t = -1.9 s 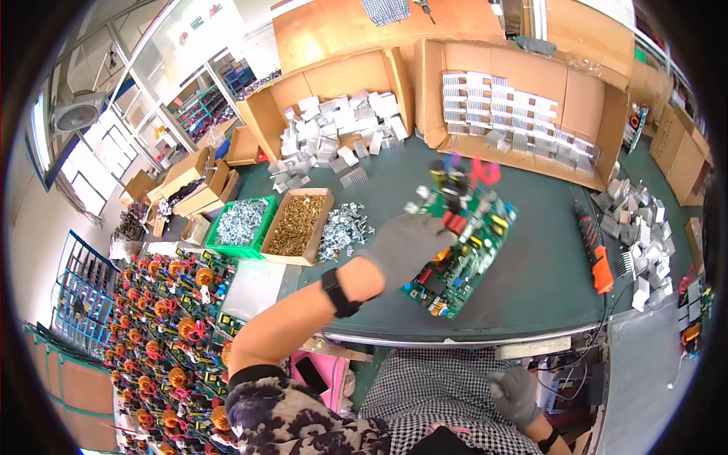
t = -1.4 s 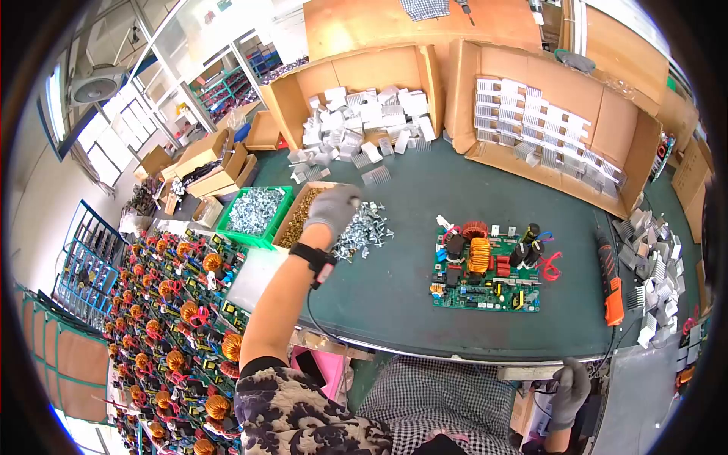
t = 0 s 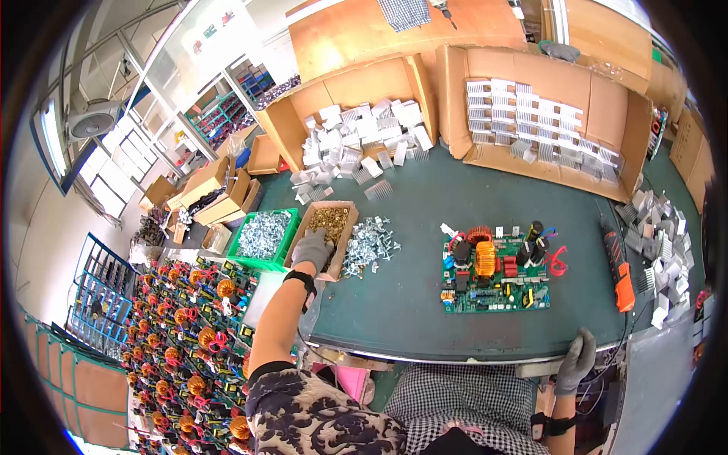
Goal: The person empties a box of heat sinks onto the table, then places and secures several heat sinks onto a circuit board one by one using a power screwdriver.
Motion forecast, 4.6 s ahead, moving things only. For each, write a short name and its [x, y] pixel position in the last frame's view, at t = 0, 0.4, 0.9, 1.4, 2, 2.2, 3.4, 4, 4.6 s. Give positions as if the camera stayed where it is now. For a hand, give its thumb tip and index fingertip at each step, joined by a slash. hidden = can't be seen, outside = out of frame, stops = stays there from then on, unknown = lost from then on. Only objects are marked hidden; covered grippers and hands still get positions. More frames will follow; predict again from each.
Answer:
handful of brass screws: [317, 237] [338, 249] [360, 278] stops
bunch of small aluminum heat sinks: [332, 176] [332, 176] [332, 176] [332, 176] [332, 176] [332, 176] [363, 199] [402, 207] [402, 207]
left hand: [331, 244]/[322, 234] [345, 246]/[335, 241] [359, 266]/[355, 254] [379, 298]/[383, 294] [286, 286]/[298, 283] [219, 196]/[230, 188] [351, 178]/[352, 178] [354, 159]/[344, 158] [408, 117]/[408, 112]
right hand: [580, 340]/[580, 333] [579, 342]/[579, 335] [574, 351]/[577, 344] [569, 356]/[571, 349] [425, 243]/[416, 231] [343, 185]/[338, 181] [354, 173]/[357, 166] [394, 116]/[398, 106] [492, 120]/[491, 110]

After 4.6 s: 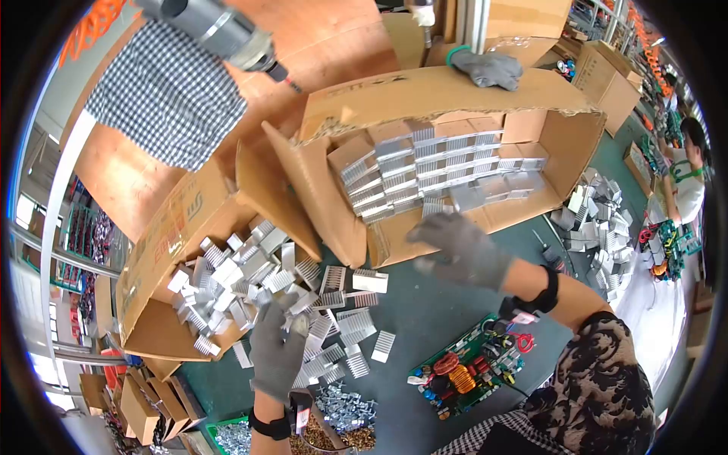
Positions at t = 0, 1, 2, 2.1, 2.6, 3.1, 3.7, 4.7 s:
large torn cardboard box: [438, 159] [470, 153] [465, 155] [467, 157] [456, 151] [478, 80] [531, 59] hidden
gray work glove with green cuff: [487, 68] [487, 68] [588, 192] [588, 182] [594, 184] [644, 106] [678, 112] outside
left hand: [305, 320]/[294, 299] [352, 161]/[356, 122] [327, 160]/[308, 116] [316, 158]/[285, 115] [325, 213]/[313, 217] [340, 262]/[327, 247] [350, 206]/[337, 194] [628, 250]/[615, 216]
right hand: [424, 262]/[412, 237] [581, 157]/[583, 121] [596, 158]/[600, 166] [593, 152]/[601, 161] [594, 149]/[593, 141] [653, 83]/[650, 44] unknown

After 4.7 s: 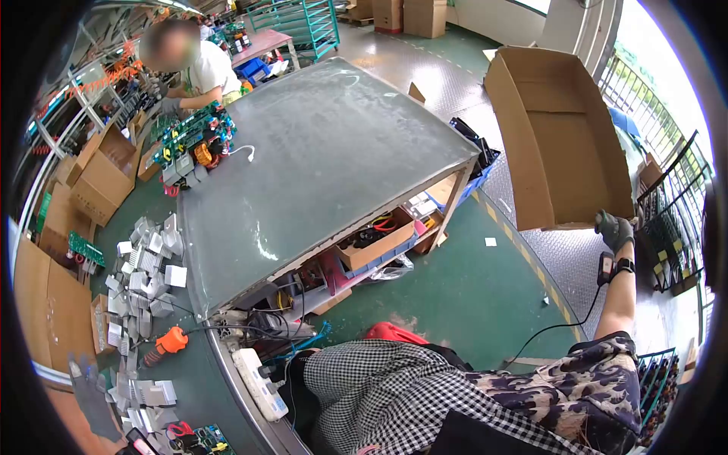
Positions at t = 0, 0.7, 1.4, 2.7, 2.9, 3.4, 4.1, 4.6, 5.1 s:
large torn cardboard box: [557, 139] [512, 231] hidden hidden hidden hidden hidden hidden hidden
gray work glove with green cuff: [606, 225] [498, 231] [232, 279] [121, 434] stops
pile of large aluminum heat sinks: [142, 404] [142, 404] [142, 404] [142, 404] [142, 404] [142, 404] [142, 404] [156, 436] [148, 433]
left hand: [71, 368]/[72, 355] outside outside outside outside outside outside outside outside
right hand: [602, 219]/[600, 217] [502, 224]/[499, 226] [206, 262]/[209, 282] [204, 387]/[198, 382] [199, 383]/[196, 382] [178, 367]/[169, 362] [183, 361]/[160, 350] [177, 401]/[154, 395] [161, 413]/[147, 414]

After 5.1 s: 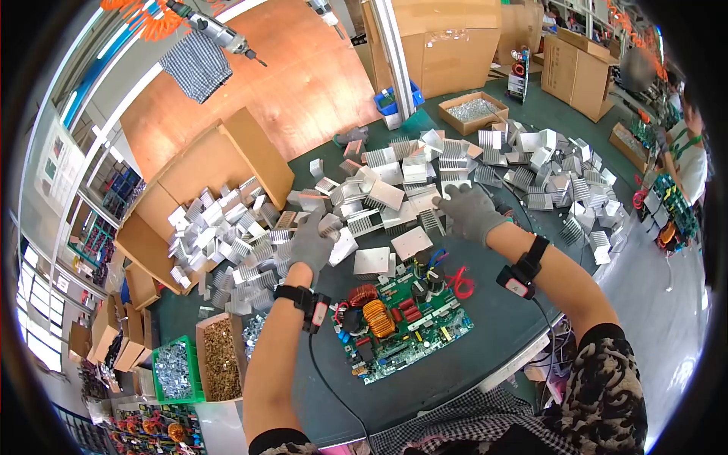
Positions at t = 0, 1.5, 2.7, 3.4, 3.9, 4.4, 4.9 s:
finned aluminum heat sink: hidden [472, 301] [446, 292] stops
left hand: [336, 237]/[324, 209] [445, 322]/[481, 298] [432, 306]/[435, 283] [443, 316]/[433, 282] [435, 317]/[433, 286] outside outside
right hand: [450, 228]/[436, 202] [471, 326]/[448, 286] [457, 300]/[447, 275] [461, 300]/[446, 275] [461, 304]/[452, 269] [529, 345]/[533, 321] [525, 342]/[525, 325]

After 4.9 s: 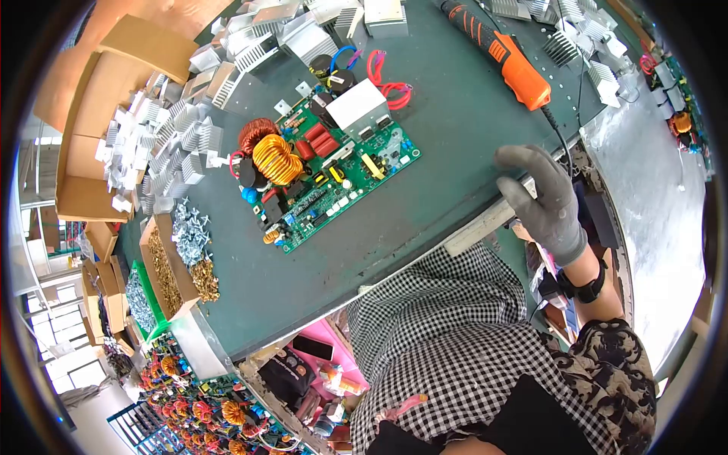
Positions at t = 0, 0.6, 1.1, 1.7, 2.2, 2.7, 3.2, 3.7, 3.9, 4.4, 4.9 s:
finned aluminum heat sink: hidden hidden hidden [630, 92] [609, 79] hidden [254, 184] [278, 136] [283, 145] [307, 141] [312, 145]
left hand: [372, 389]/[375, 391] [367, 383]/[370, 386] [371, 421]/[375, 423] [321, 376]/[330, 361] [328, 319]/[333, 292] [359, 306]/[386, 257] [281, 209]/[287, 154] [267, 149]/[271, 124] [289, 142]/[262, 108] [309, 155]/[281, 112] [323, 168]/[293, 129]
right hand: [505, 187]/[504, 157] [508, 183]/[504, 160] [511, 176]/[509, 155] [511, 169]/[509, 147] [600, 74]/[609, 62] [580, 72]/outside [313, 189]/[255, 103] [324, 124]/[283, 102] [324, 145]/[292, 126] [331, 145]/[310, 119] [335, 147]/[308, 118]

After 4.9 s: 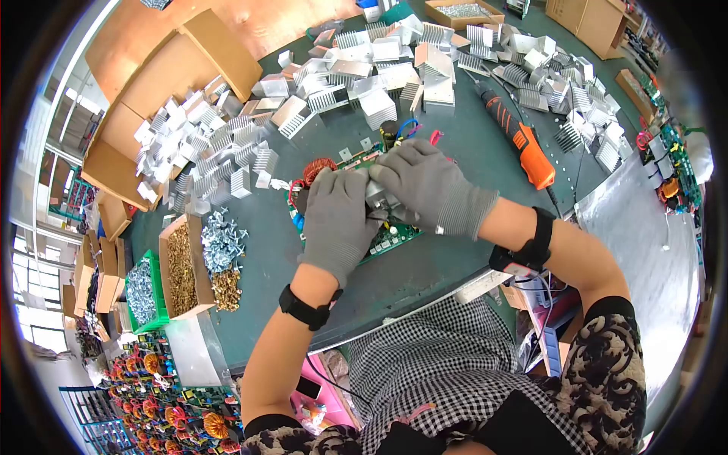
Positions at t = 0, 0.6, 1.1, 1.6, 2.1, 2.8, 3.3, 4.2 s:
finned aluminum heat sink: [378, 191] [381, 186] [379, 176] stops
orange and black power screwdriver: [521, 140] [521, 140] [510, 130] [516, 231] [489, 279] [491, 303] [454, 337] [455, 342]
left hand: [377, 212]/[364, 174] [378, 208]/[362, 173] [363, 264]/[317, 194] [367, 254]/[316, 192] [351, 250]/[314, 188] [246, 236]/[245, 228] [356, 275]/[356, 264] [355, 277]/[358, 269]
right hand: [392, 197]/[377, 169] [397, 200]/[385, 165] [519, 160]/[534, 135] [542, 269]/[549, 236] [516, 301]/[476, 293] [523, 329]/[482, 321] [477, 387]/[479, 360] [479, 391]/[477, 362]

